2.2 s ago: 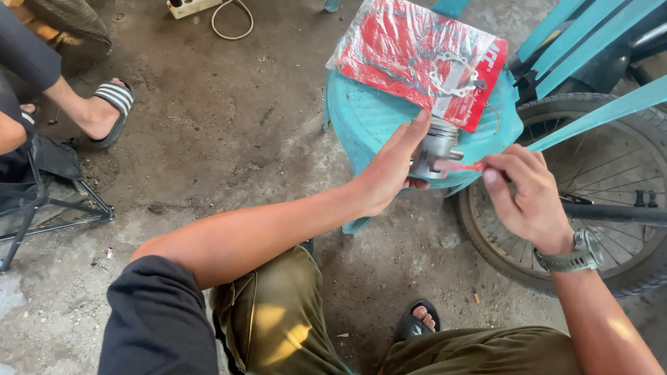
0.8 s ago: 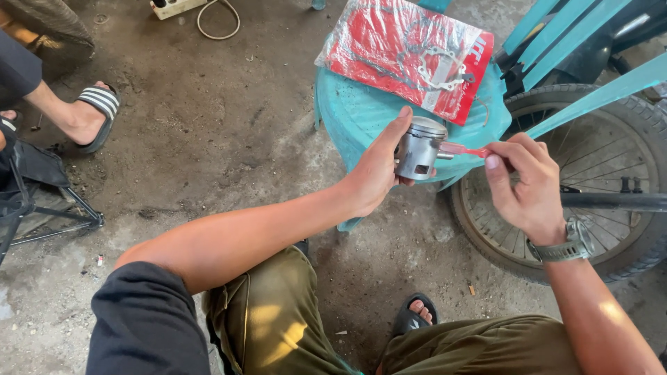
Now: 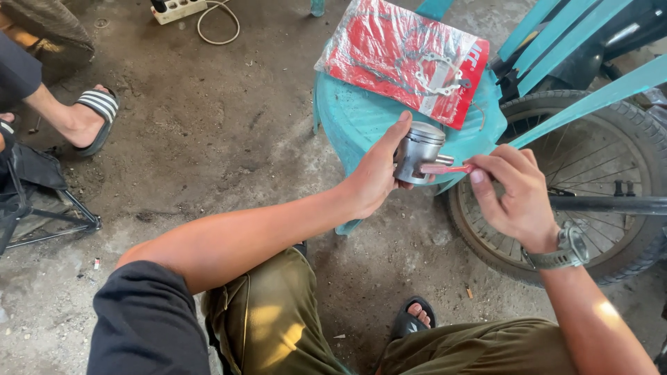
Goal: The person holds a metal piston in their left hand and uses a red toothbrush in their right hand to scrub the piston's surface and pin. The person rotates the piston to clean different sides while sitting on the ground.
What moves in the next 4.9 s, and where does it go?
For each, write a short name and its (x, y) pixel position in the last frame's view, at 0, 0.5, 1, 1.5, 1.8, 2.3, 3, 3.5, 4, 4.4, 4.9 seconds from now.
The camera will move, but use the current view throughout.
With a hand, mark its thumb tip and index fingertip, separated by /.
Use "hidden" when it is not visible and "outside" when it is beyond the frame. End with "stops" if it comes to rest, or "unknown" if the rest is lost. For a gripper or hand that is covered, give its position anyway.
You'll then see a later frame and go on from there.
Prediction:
red toothbrush: (466, 169) (483, 159) (469, 170) (488, 160) (480, 163) (478, 165) (480, 163) (468, 170) (487, 158) (487, 160) (466, 173)
right hand: (479, 171)/(470, 166) (491, 164)/(481, 160) (482, 171)/(474, 166) (495, 162)/(486, 158) (490, 164)/(481, 159) (487, 168)/(478, 160) (487, 167)/(478, 159) (480, 172)/(469, 164) (494, 161)/(485, 156) (492, 163)/(481, 158) (479, 173)/(470, 166)

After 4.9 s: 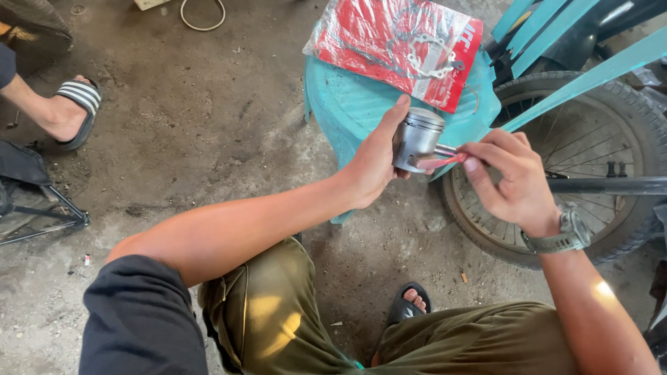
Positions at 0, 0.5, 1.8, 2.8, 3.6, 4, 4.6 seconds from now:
silver metal piston with pin: (418, 141) (419, 141) (420, 140) (428, 139) (423, 136) (393, 135) (378, 136)
red toothbrush: (459, 158) (481, 143) (465, 156) (480, 154) (489, 139) (454, 132) (433, 126)
left hand: (405, 98)/(430, 132) (405, 98)/(433, 135) (407, 99)/(436, 131) (415, 94)/(449, 137) (408, 92)/(443, 132) (374, 91)/(414, 125) (363, 94)/(399, 127)
right hand: (471, 158)/(463, 150) (487, 146)/(476, 141) (482, 155)/(469, 146) (498, 151)/(485, 144) (500, 140)/(485, 134) (464, 129)/(448, 123) (446, 119)/(427, 119)

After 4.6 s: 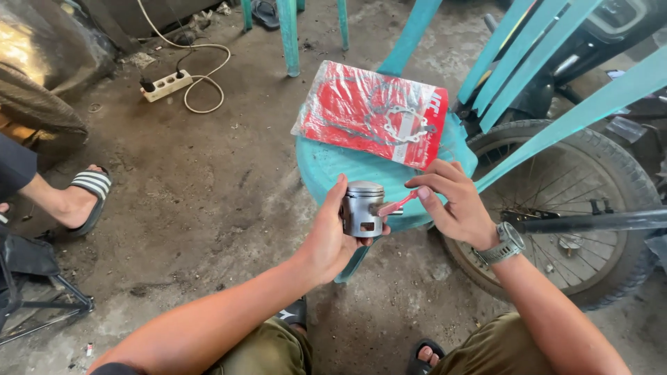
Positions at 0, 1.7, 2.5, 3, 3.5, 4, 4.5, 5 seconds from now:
silver metal piston with pin: (364, 209) (445, 234) outside outside outside outside outside outside
red toothbrush: (413, 195) outside outside outside outside outside outside outside
left hand: (344, 175)/(382, 198) (443, 198)/(463, 227) outside outside outside outside outside outside
right hand: (422, 189)/(407, 188) outside outside outside outside outside outside outside

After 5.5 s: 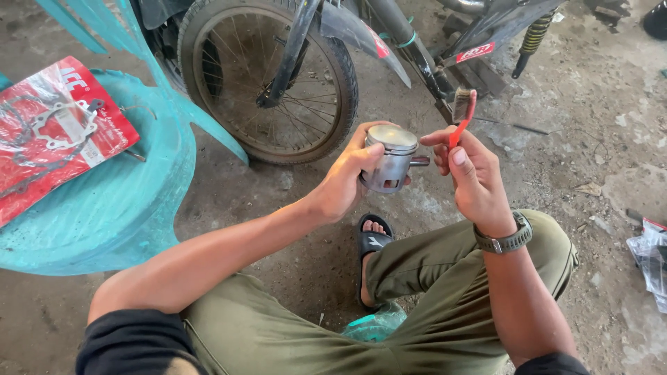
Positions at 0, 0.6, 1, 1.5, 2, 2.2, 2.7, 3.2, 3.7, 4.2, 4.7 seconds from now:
silver metal piston with pin: (388, 159) (386, 163) (384, 161) (386, 155) (385, 161) (379, 161) (384, 164) (378, 173) (378, 176) (384, 168) (387, 168)
red toothbrush: (459, 129) (463, 137) (455, 142) (461, 138) (453, 141) (447, 146) (450, 147) (449, 153) (451, 154) (452, 153) (449, 158)
left hand: (379, 146)/(396, 129) (367, 148)/(404, 137) (370, 147)/(404, 136) (368, 146)/(405, 144) (376, 155)/(393, 139) (373, 156)/(394, 133) (370, 156)/(403, 140) (353, 153)/(406, 142) (357, 156)/(410, 118) (366, 152)/(409, 123) (371, 154)/(408, 115)
right hand: (456, 148)/(424, 141) (472, 145)/(433, 144) (465, 141)/(436, 146) (471, 141)/(444, 150) (464, 142)/(437, 153) (458, 144)/(435, 157) (460, 142)/(438, 156) (456, 147)/(435, 157) (459, 147)/(438, 155) stops

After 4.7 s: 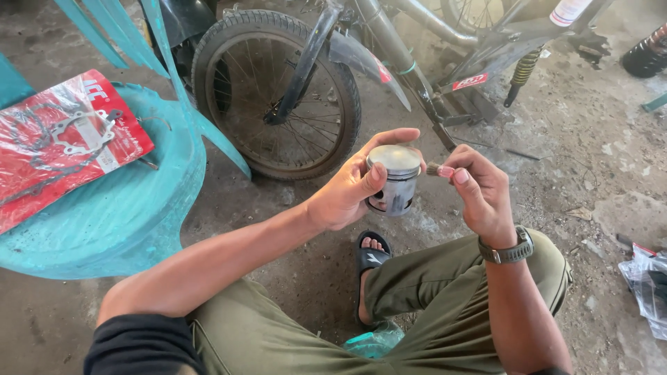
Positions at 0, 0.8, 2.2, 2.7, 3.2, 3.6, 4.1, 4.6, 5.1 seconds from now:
red toothbrush: (449, 174) (426, 192) (439, 180) stops
left hand: (379, 167)/(412, 133) (377, 170)/(406, 149) (370, 159)/(404, 161) (370, 175)/(403, 159) (373, 170)/(406, 159) (371, 174)/(406, 160) (374, 178)/(403, 161) (378, 165)/(409, 136) (386, 166)/(410, 148)
right hand: (457, 168)/(441, 175) (431, 188)/(426, 181) (448, 175)/(442, 174) (450, 174)/(443, 175) (447, 175)/(442, 174) (448, 174)/(443, 173) (446, 175)/(443, 174) (456, 170)/(447, 171) (453, 170)/(445, 172)

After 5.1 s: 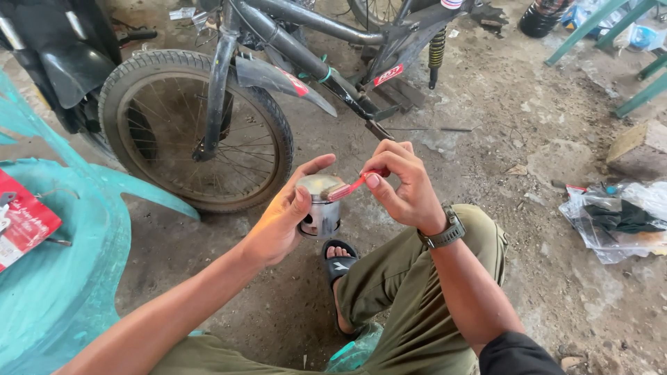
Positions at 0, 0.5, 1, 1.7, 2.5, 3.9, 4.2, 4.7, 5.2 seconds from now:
silver metal piston with pin: (319, 205) (316, 203) (314, 202) (313, 200) (314, 202) (308, 199) (312, 195) (319, 191) (300, 195)
red toothbrush: (359, 182) (358, 182) (357, 187) (358, 183) (353, 187) (352, 181) (353, 179) (360, 169) (352, 176)
left hand: (299, 188)/(327, 161) (304, 191)/(321, 156) (305, 197)/(315, 167) (301, 189)/(321, 160) (296, 177)/(323, 162) (286, 169)/(312, 169) (296, 173)/(319, 167) (305, 169)/(329, 162) (285, 176)/(307, 157)
right hand: (367, 175)/(363, 177) (365, 177)/(363, 178) (361, 181)/(358, 182) (361, 176)/(361, 177) (354, 182)/(357, 176) (357, 177)/(368, 174) (356, 176)/(367, 174) (364, 165)/(375, 171) (352, 177)/(359, 173)

